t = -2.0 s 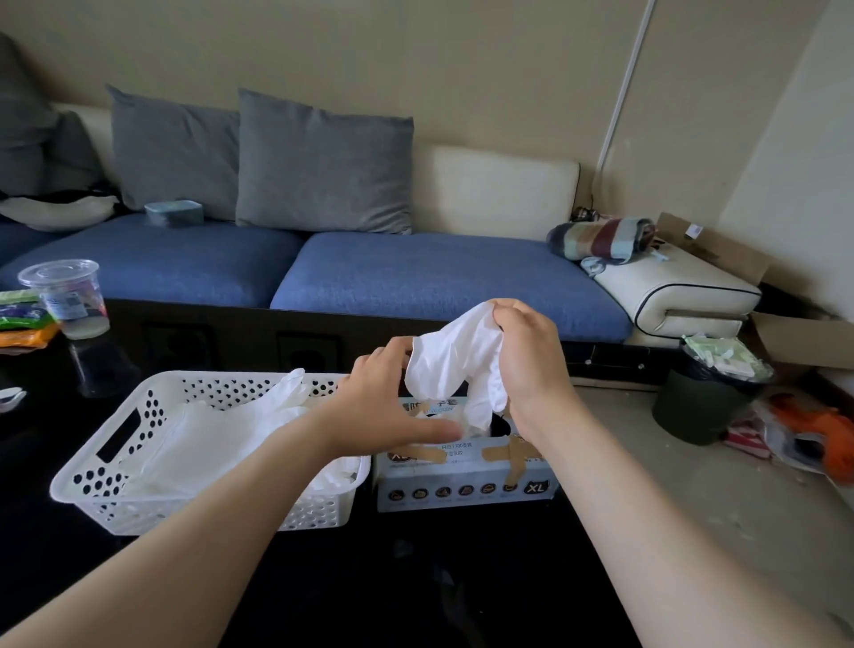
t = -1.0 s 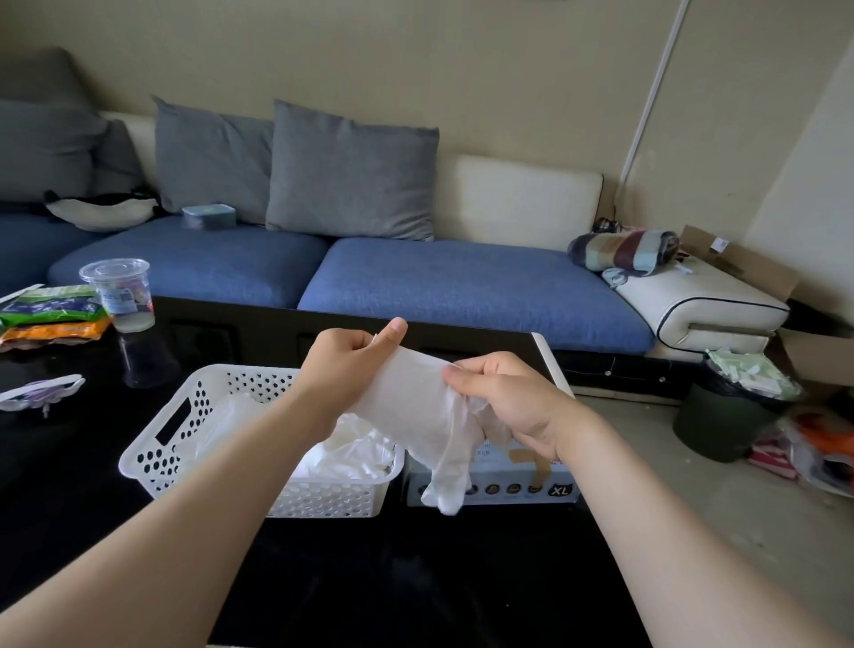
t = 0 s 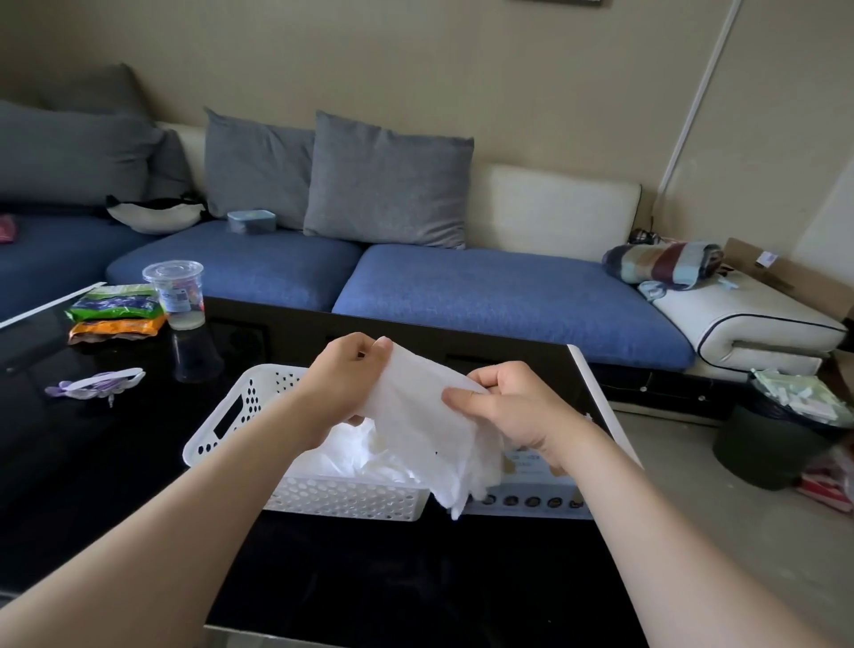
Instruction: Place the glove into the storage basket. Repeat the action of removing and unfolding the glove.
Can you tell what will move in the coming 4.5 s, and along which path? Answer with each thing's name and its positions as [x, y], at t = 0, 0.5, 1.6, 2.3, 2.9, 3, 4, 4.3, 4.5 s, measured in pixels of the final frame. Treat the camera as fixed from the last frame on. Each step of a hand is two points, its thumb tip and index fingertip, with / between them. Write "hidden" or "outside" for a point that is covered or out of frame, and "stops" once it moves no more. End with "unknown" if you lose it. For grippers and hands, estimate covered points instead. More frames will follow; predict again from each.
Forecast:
white disposable glove: [427, 421] [370, 423] [354, 429] [361, 444] hidden hidden hidden hidden hidden
white disposable glove: hidden hidden [522, 431] [522, 431] [498, 435] [493, 431] [543, 378] [527, 388] [514, 390]
left hand: [386, 335]/[387, 366] [317, 345]/[311, 369] [341, 446]/[348, 408] [366, 406]/[348, 427] [465, 411]/[456, 408] [476, 424]/[469, 409] [493, 441]/[505, 439] [520, 410]/[516, 393] [512, 380]/[486, 374]
right hand: [441, 390]/[447, 406] [399, 385]/[402, 387] [336, 449]/[374, 425] [375, 424]/[373, 425] [512, 445]/[498, 422] [503, 431]/[499, 420] [582, 331]/[558, 334] [563, 329]/[539, 328] [545, 327]/[525, 336]

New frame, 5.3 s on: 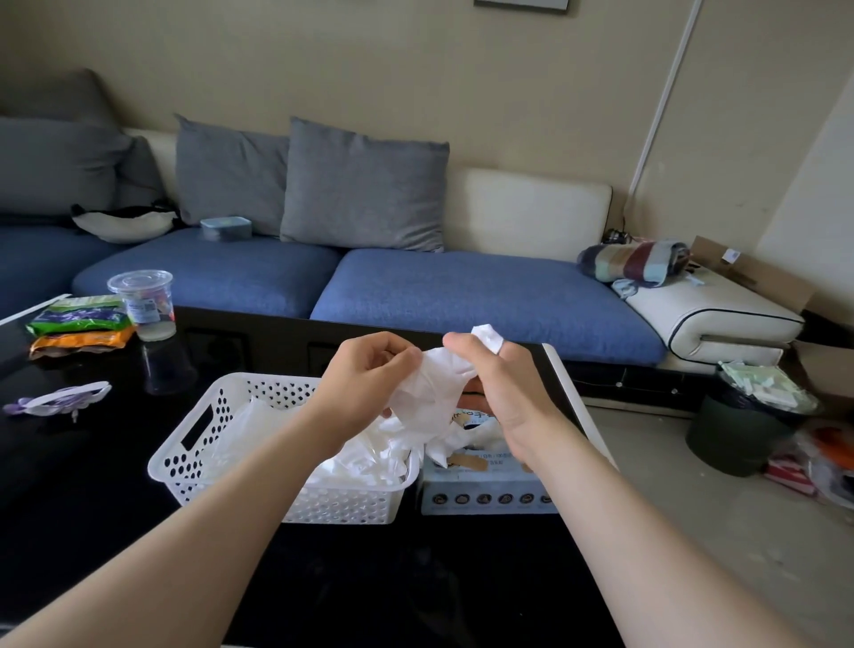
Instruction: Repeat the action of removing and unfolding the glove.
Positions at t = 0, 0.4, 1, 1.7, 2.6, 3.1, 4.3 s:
white disposable glove: [432, 394] [429, 390] [423, 404] [347, 415] [309, 440] [329, 438] hidden
left hand: [414, 350]/[421, 365] [423, 366]/[427, 371] [392, 323]/[394, 352] [299, 348]/[292, 368] [310, 412]/[313, 402] [324, 445]/[332, 407] [389, 406]/[392, 396]
right hand: [443, 340]/[443, 352] [447, 358]/[443, 354] [439, 383]/[434, 359] [382, 362]/[382, 376] [312, 460]/[333, 435] [341, 421]/[315, 398] [470, 425]/[447, 408]

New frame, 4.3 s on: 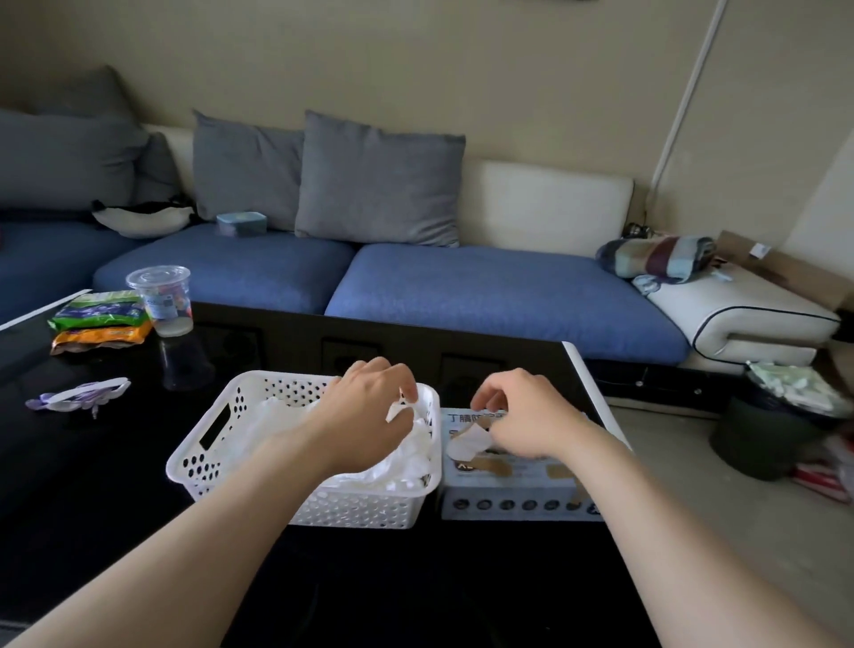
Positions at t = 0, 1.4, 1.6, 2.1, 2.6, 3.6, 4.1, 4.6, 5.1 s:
white disposable glove: [468, 441] [515, 424] [519, 426] [536, 423] [536, 425] [553, 409] [528, 413] [496, 415] [482, 424]
light blue glove box: [518, 476] [518, 476] [538, 482] [537, 493] [545, 497] [541, 496] [535, 483] stops
left hand: [410, 408]/[413, 397] [515, 420]/[499, 406] [503, 436]/[491, 405] [493, 453]/[502, 442] [537, 515]/[532, 423] [557, 428]/[521, 400] [498, 351]/[488, 372] [456, 327]/[449, 360] [423, 329]/[419, 359]
right hand: [493, 428]/[470, 409] [519, 397]/[504, 404] [523, 399]/[523, 420] [566, 394]/[570, 404] [569, 394]/[563, 399] [581, 351]/[559, 347] [520, 368]/[511, 376] [538, 369]/[532, 392] [505, 401]/[517, 408]

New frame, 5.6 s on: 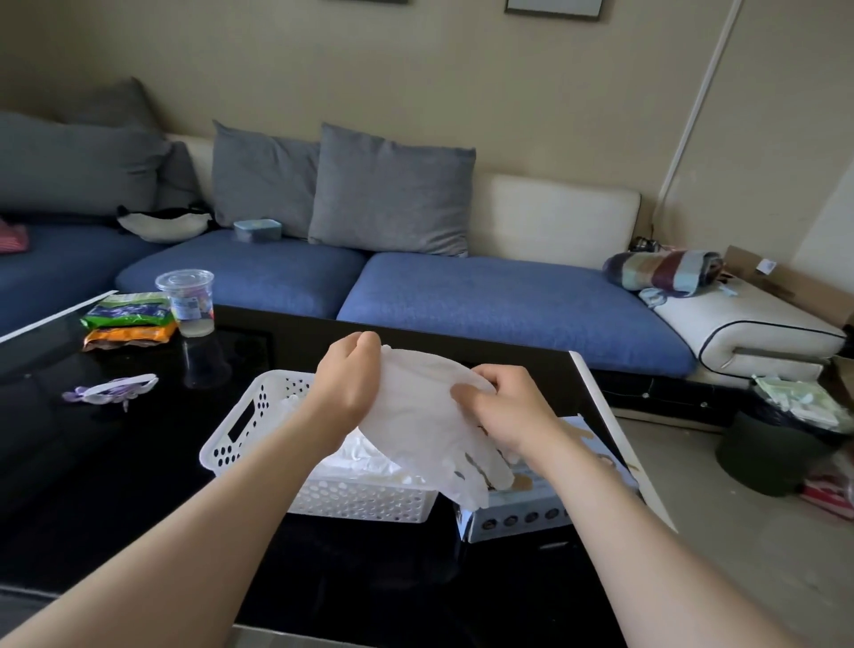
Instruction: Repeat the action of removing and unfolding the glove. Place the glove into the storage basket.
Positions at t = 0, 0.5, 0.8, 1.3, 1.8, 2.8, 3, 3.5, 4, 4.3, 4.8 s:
white disposable glove: [424, 421] [371, 411] [349, 424] [351, 440] [367, 438] [379, 439] [393, 438] hidden hidden hidden hidden
white disposable glove: hidden [531, 443] [531, 443] [531, 443] [531, 443] hidden hidden hidden [520, 454] [530, 446] [535, 419]
left hand: [368, 347]/[367, 359] [308, 345]/[312, 366] [295, 363]/[286, 380] [308, 379]/[285, 365] [348, 450]/[353, 411] [368, 422]/[374, 399] [379, 444]/[378, 414] [405, 407]/[406, 394] [527, 500]/[517, 456] [505, 507]/[511, 463] [511, 503]/[504, 462]
right hand: [457, 385]/[449, 395] [412, 360]/[405, 369] [389, 372]/[383, 378] [394, 372]/[391, 369] [407, 450]/[393, 418] [396, 441]/[392, 426] [412, 460]/[405, 453] [516, 421]/[491, 408] [533, 439]/[528, 435] [565, 431]/[561, 441] [554, 369]/[563, 404]

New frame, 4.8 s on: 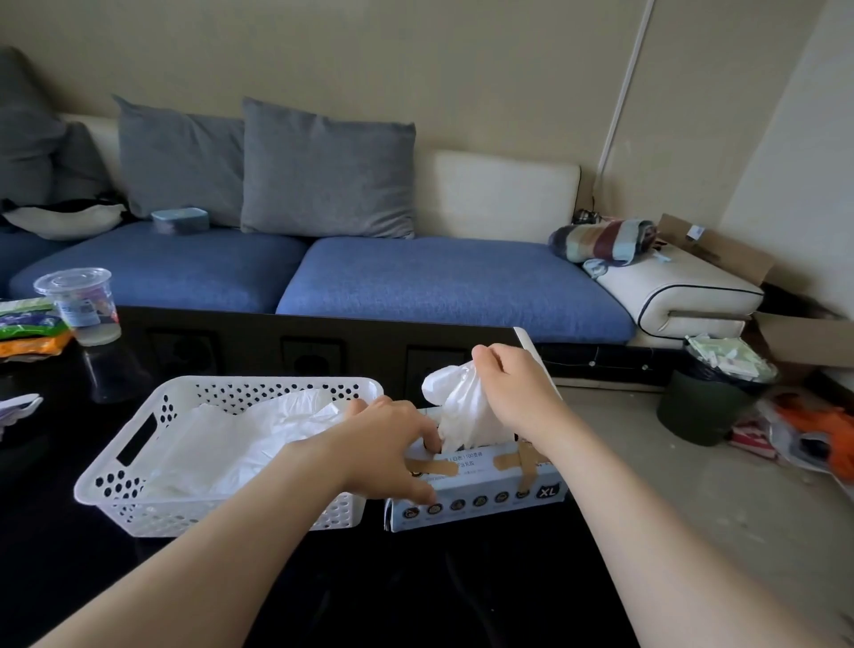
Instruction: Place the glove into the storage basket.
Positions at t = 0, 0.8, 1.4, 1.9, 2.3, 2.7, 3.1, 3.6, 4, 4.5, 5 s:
white disposable glove: [463, 404] [457, 424] [460, 425] [447, 408] [417, 411] [371, 388] [375, 410] [334, 407] [291, 435] [256, 434] [253, 445]
left hand: [443, 495]/[436, 452] [426, 398]/[422, 398] [435, 380]/[443, 381] [418, 347]/[431, 339] [405, 347]/[407, 367] [366, 324]/[374, 339] [345, 334]/[350, 357] [284, 331]/[275, 352] [225, 367]/[224, 384] [191, 386]/[184, 395] [203, 396]/[194, 379]
right hand: [482, 349]/[492, 385] [440, 368]/[456, 375] [446, 385]/[452, 334] [461, 363]/[452, 301] [425, 339]/[424, 295] [408, 398]/[397, 388] [399, 360]/[406, 380] [391, 399]/[384, 396] [347, 407]/[351, 415] [310, 388]/[314, 372] [301, 407]/[296, 378]

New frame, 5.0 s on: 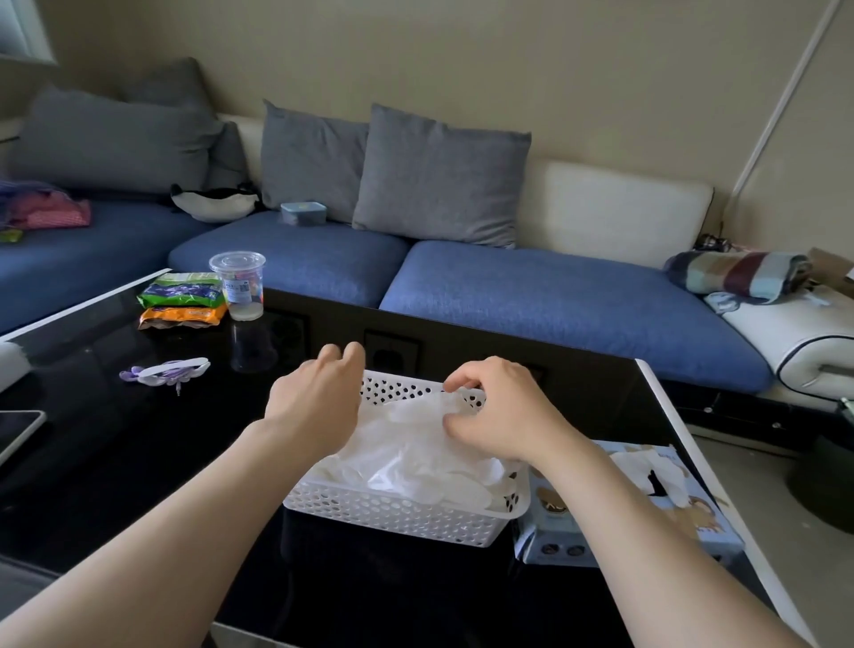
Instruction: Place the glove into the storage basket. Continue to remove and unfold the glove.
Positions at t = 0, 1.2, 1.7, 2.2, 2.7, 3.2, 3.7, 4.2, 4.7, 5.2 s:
white disposable glove: [411, 448] [433, 448] hidden hidden hidden hidden hidden hidden hidden hidden
white disposable glove: [640, 469] [640, 469] [573, 455] [601, 461] [616, 459] [637, 454] [633, 459] [626, 404] [604, 446] [581, 423]
light blue glove box: [630, 508] [630, 508] [630, 508] [629, 525] stops
left hand: [356, 388]/[351, 371] [444, 446]/[415, 420] [523, 443]/[509, 430] [589, 526]/[576, 476] [586, 457]/[576, 440] [629, 448]/[608, 413] [565, 373]/[574, 393] [566, 390]/[584, 394] [530, 314]/[573, 355] [560, 348]/[556, 370]
right hand: [448, 415]/[441, 384] [455, 470]/[442, 434] [584, 468]/[562, 436] [609, 443]/[631, 471] [667, 439]/[659, 450] [635, 378]/[659, 424] [626, 439]/[614, 413] [690, 352]/[677, 350] [633, 384]/[612, 394] [612, 370]/[599, 356]

